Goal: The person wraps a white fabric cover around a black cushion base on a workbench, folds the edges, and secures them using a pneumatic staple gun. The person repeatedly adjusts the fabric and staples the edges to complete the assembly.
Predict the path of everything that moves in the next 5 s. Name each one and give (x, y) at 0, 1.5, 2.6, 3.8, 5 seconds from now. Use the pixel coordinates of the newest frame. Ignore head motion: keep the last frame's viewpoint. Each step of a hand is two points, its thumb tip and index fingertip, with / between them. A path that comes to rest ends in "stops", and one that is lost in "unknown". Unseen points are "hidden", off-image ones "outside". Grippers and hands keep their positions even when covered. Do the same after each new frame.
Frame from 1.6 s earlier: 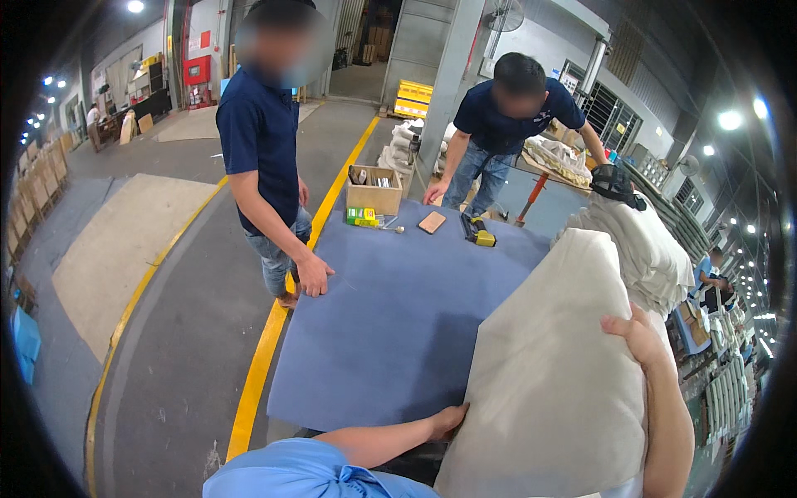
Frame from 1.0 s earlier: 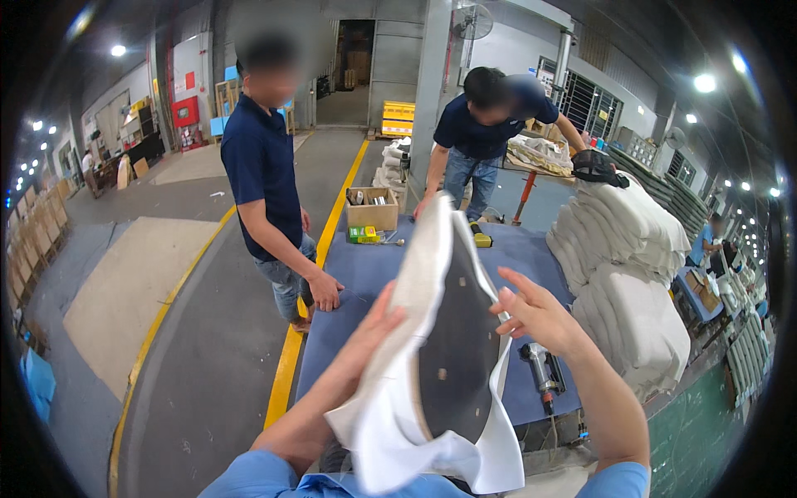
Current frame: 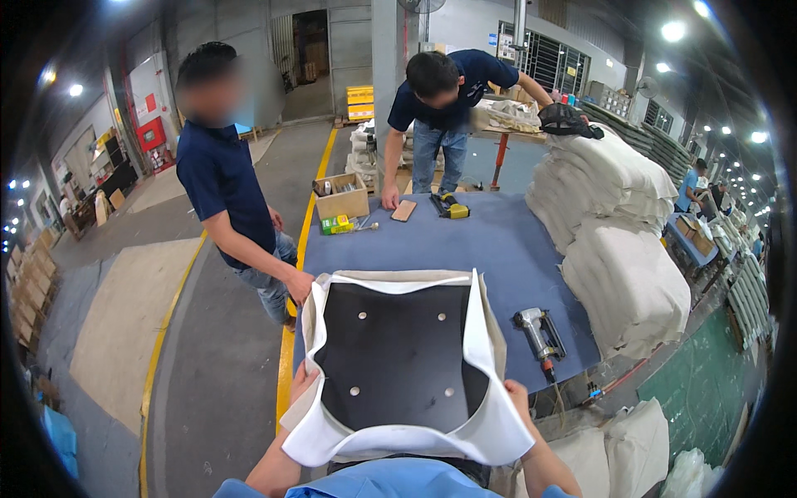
left hand: (317, 366)/(316, 349) (309, 448)/(316, 444) (321, 463)/(326, 461) (339, 288)/(338, 291) (348, 300)/(346, 293)
right hand: (491, 385)/(490, 390) (544, 424)/(543, 424) (369, 293)/(385, 285) (355, 286)/(354, 281) (370, 315)/(368, 306)

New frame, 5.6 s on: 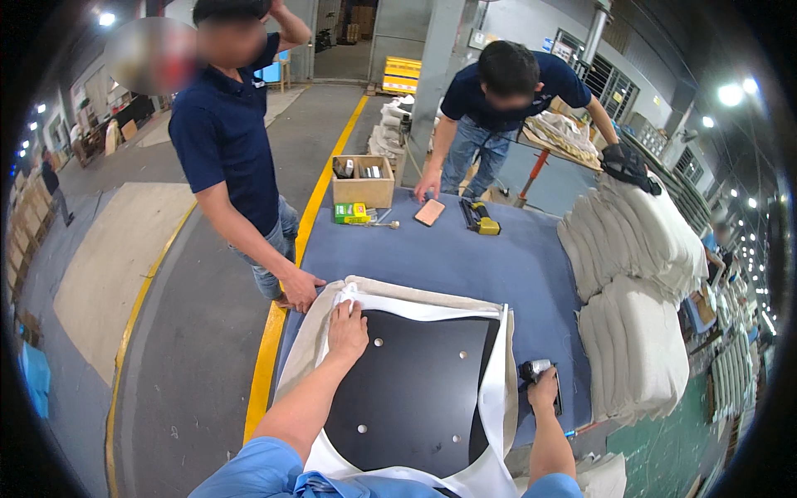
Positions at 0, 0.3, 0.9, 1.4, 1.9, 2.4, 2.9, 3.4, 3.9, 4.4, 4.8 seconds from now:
black cushion base with white fabric cover: (411, 392) (410, 391) (398, 392) (401, 392) (413, 391) (406, 387) (392, 381) (402, 380) (398, 392) stops
silver pneumatic staple gun: (542, 381) (539, 359) (372, 301) (370, 302) (557, 335) (541, 399) stops
left hand: (365, 318)/(356, 301) (365, 319)/(358, 305) (363, 324)/(362, 311) (362, 327)/(361, 315) (358, 321)/(358, 309) (358, 316)/(354, 307) (461, 322)/(462, 300) (477, 317)/(477, 313) (485, 314)/(481, 312) stops
right hand: (531, 383)/(548, 369) (526, 350)/(539, 336) (362, 304)/(367, 296) (359, 311)/(360, 293) (537, 340)/(554, 310) (528, 397)/(543, 371) (474, 329)/(500, 312) (489, 321)/(495, 317) (499, 327)/(499, 326) (497, 324)/(496, 321) (494, 322)/(494, 317)

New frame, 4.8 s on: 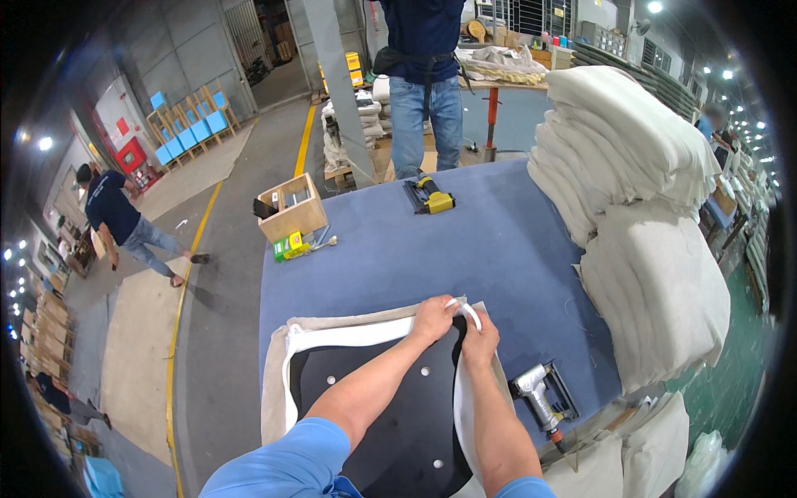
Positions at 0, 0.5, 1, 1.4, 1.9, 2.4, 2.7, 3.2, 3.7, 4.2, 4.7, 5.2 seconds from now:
silver pneumatic staple gun: (543, 397) (543, 397) (543, 397) (544, 391) (531, 358) (489, 338) (532, 337) (536, 385) stops
left hand: (458, 302)/(454, 304) (458, 300)/(453, 303) (471, 314)/(468, 309) (461, 340)/(465, 324) (458, 346)/(464, 333) (462, 350)/(463, 344) (463, 349)/(467, 336) (453, 347)/(459, 335) (280, 355)/(272, 350) (291, 355)/(293, 365) (287, 353)/(291, 364) (298, 327)/(299, 323)
right hand: (470, 315)/(469, 309) (460, 323)/(462, 312) (432, 357)/(442, 334) (530, 393)/(540, 384) (517, 354)/(525, 347) (472, 338)/(477, 327) (516, 339)/(522, 313) (519, 359)/(523, 333) (350, 343)/(348, 329) (316, 338)/(331, 326) (329, 333)/(341, 322) (327, 329)/(332, 320)

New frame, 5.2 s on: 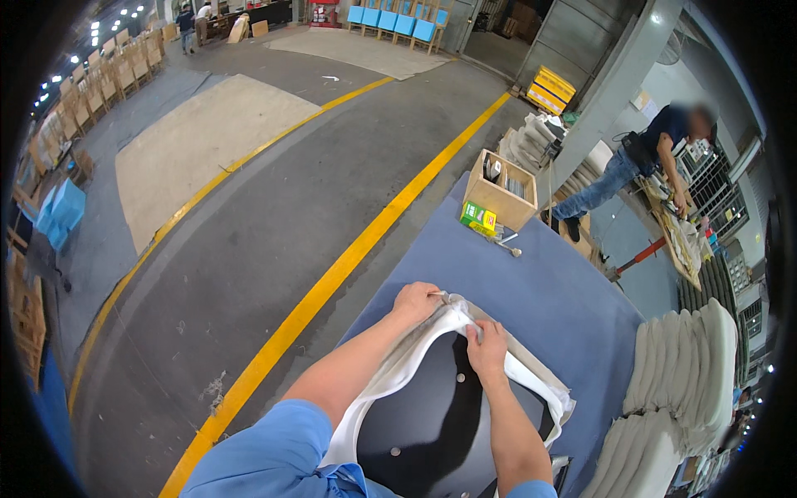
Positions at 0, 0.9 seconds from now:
right hand: (471, 325)/(478, 320) (454, 299)/(455, 296)

